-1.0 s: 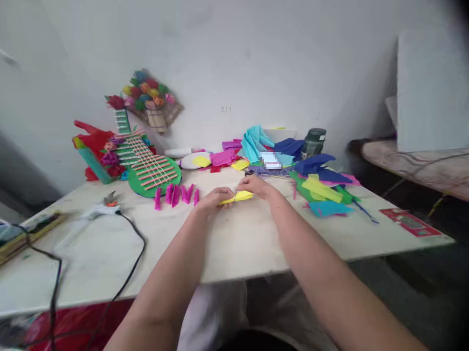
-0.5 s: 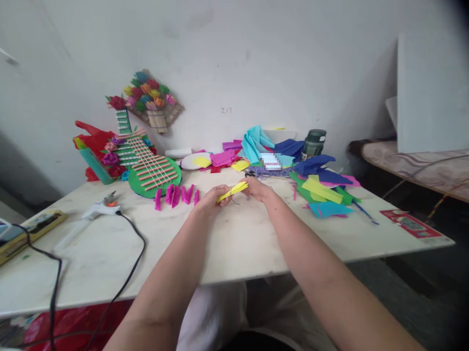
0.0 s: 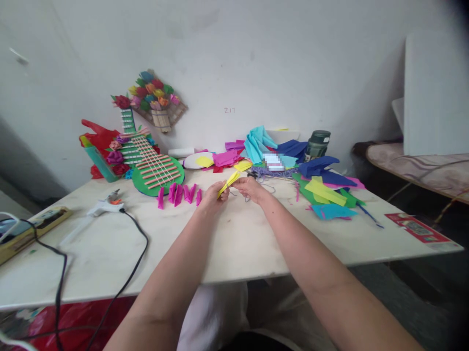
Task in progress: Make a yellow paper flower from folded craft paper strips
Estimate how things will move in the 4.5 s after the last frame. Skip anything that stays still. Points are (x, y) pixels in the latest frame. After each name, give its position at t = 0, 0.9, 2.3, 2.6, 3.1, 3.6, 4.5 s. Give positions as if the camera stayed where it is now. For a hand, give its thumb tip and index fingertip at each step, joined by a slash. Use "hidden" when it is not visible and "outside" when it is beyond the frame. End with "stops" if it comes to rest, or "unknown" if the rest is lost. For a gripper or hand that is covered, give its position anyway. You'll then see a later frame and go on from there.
folded yellow paper strips: (229, 182) (229, 186) (226, 184) (228, 187) (231, 189) (231, 189) (238, 191)
left hand: (227, 184)/(226, 186) (227, 184)/(223, 190) (225, 184)/(225, 185) (229, 183)/(229, 187) (228, 187)/(231, 190) (231, 187)/(233, 190) (234, 195)/(236, 195)
right hand: (231, 184)/(231, 186) (229, 194)/(229, 196) (231, 185)/(232, 188) (231, 181)/(239, 188) (234, 185)/(242, 190) (234, 184)/(243, 189) (239, 191)/(241, 189)

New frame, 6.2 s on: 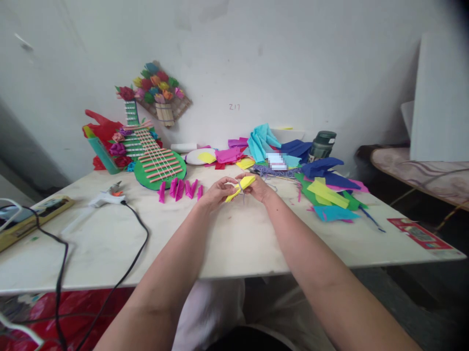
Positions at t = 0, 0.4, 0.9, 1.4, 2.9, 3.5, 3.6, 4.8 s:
folded yellow paper strips: (240, 188) (241, 189) (242, 189) (242, 188) (230, 176) (233, 179) stops
short purple string: (243, 195) (241, 194) (242, 195) (242, 193) (235, 181) stops
left hand: (237, 191)/(237, 184) (237, 191)/(236, 184) (238, 191)/(236, 184) (237, 191)/(236, 184) (230, 180)/(227, 179) (228, 184)/(228, 180) (229, 184)/(228, 180) (233, 187)/(232, 188)

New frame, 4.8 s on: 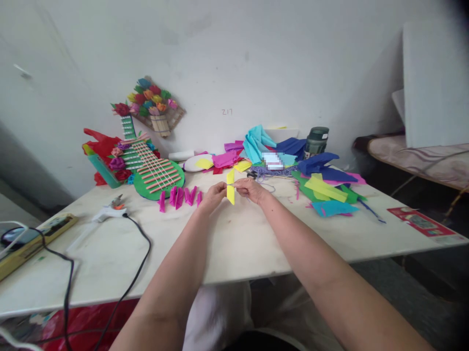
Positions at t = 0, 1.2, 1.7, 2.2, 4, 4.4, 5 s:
folded yellow paper strips: (231, 186) (223, 185) (220, 182) (221, 183) (227, 189) stops
short purple string: (233, 185) (228, 192) (226, 190) (224, 191) (230, 189) stops
left hand: (230, 191)/(230, 192) (223, 187)/(225, 188) (220, 188)/(220, 188) (216, 182)/(217, 186) (223, 180)/(224, 183) (229, 184)/(231, 192) (218, 176)/(221, 182)
right hand: (233, 186)/(240, 188) (229, 188)/(227, 193) (226, 189)/(224, 190) (226, 188)/(223, 190) (227, 187)/(234, 190) stops

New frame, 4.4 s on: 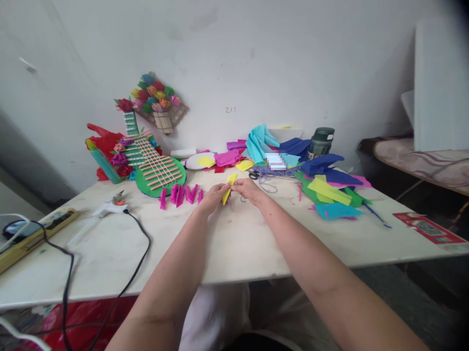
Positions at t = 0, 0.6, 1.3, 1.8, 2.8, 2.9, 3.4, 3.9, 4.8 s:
folded yellow paper strips: (229, 189) (228, 188) (227, 187) (228, 181) (234, 196) (243, 201) (229, 178) (224, 182) (228, 179)
left hand: (230, 183)/(232, 191) (220, 175)/(222, 181) (231, 187)/(232, 192) (229, 186)/(233, 188) (236, 200)/(233, 202) (240, 207)/(241, 210) (226, 181)/(233, 185) (223, 181)/(229, 182) (230, 181)/(231, 182)
right hand: (230, 187)/(234, 190) (228, 186)/(232, 190) (230, 185)/(232, 189) (232, 181)/(234, 185) (233, 189)/(234, 191) (237, 192)/(241, 194) (234, 182)/(237, 190) (233, 183)/(235, 189) (240, 170)/(243, 179)

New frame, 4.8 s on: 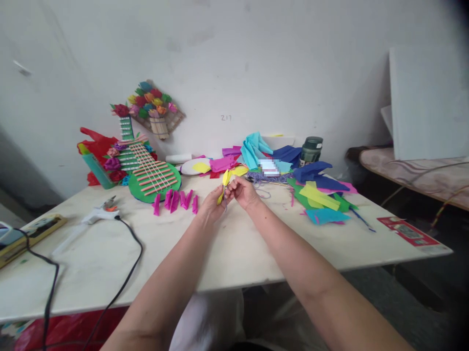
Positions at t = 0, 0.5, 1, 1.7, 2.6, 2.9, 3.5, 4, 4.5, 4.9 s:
folded yellow paper strips: (224, 185) (225, 183) (222, 182) (222, 187) (222, 189) (222, 189) (221, 194) stops
right hand: (235, 176)/(238, 185) (239, 175)/(245, 184) (238, 175)/(243, 184) (224, 192)/(228, 193) (228, 192)/(228, 195) (229, 186)/(230, 190) (227, 190)/(220, 187) (226, 195)/(212, 190) (218, 194)/(214, 195) (224, 182)/(222, 185)

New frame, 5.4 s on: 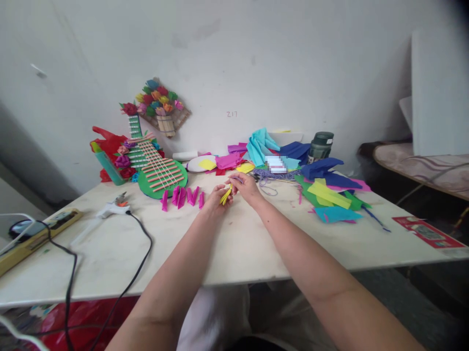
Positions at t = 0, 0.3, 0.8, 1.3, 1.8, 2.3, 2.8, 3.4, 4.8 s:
left hand: (229, 190)/(225, 186) (231, 192)/(229, 187) (235, 193)/(233, 190) stops
right hand: (230, 179)/(230, 179) (229, 179)/(230, 183) (233, 177)/(232, 183) (232, 181)/(231, 178) (233, 183)/(232, 183) (234, 188)/(234, 189) (234, 187)/(233, 191) (234, 190)/(232, 189) (233, 184)/(228, 183)

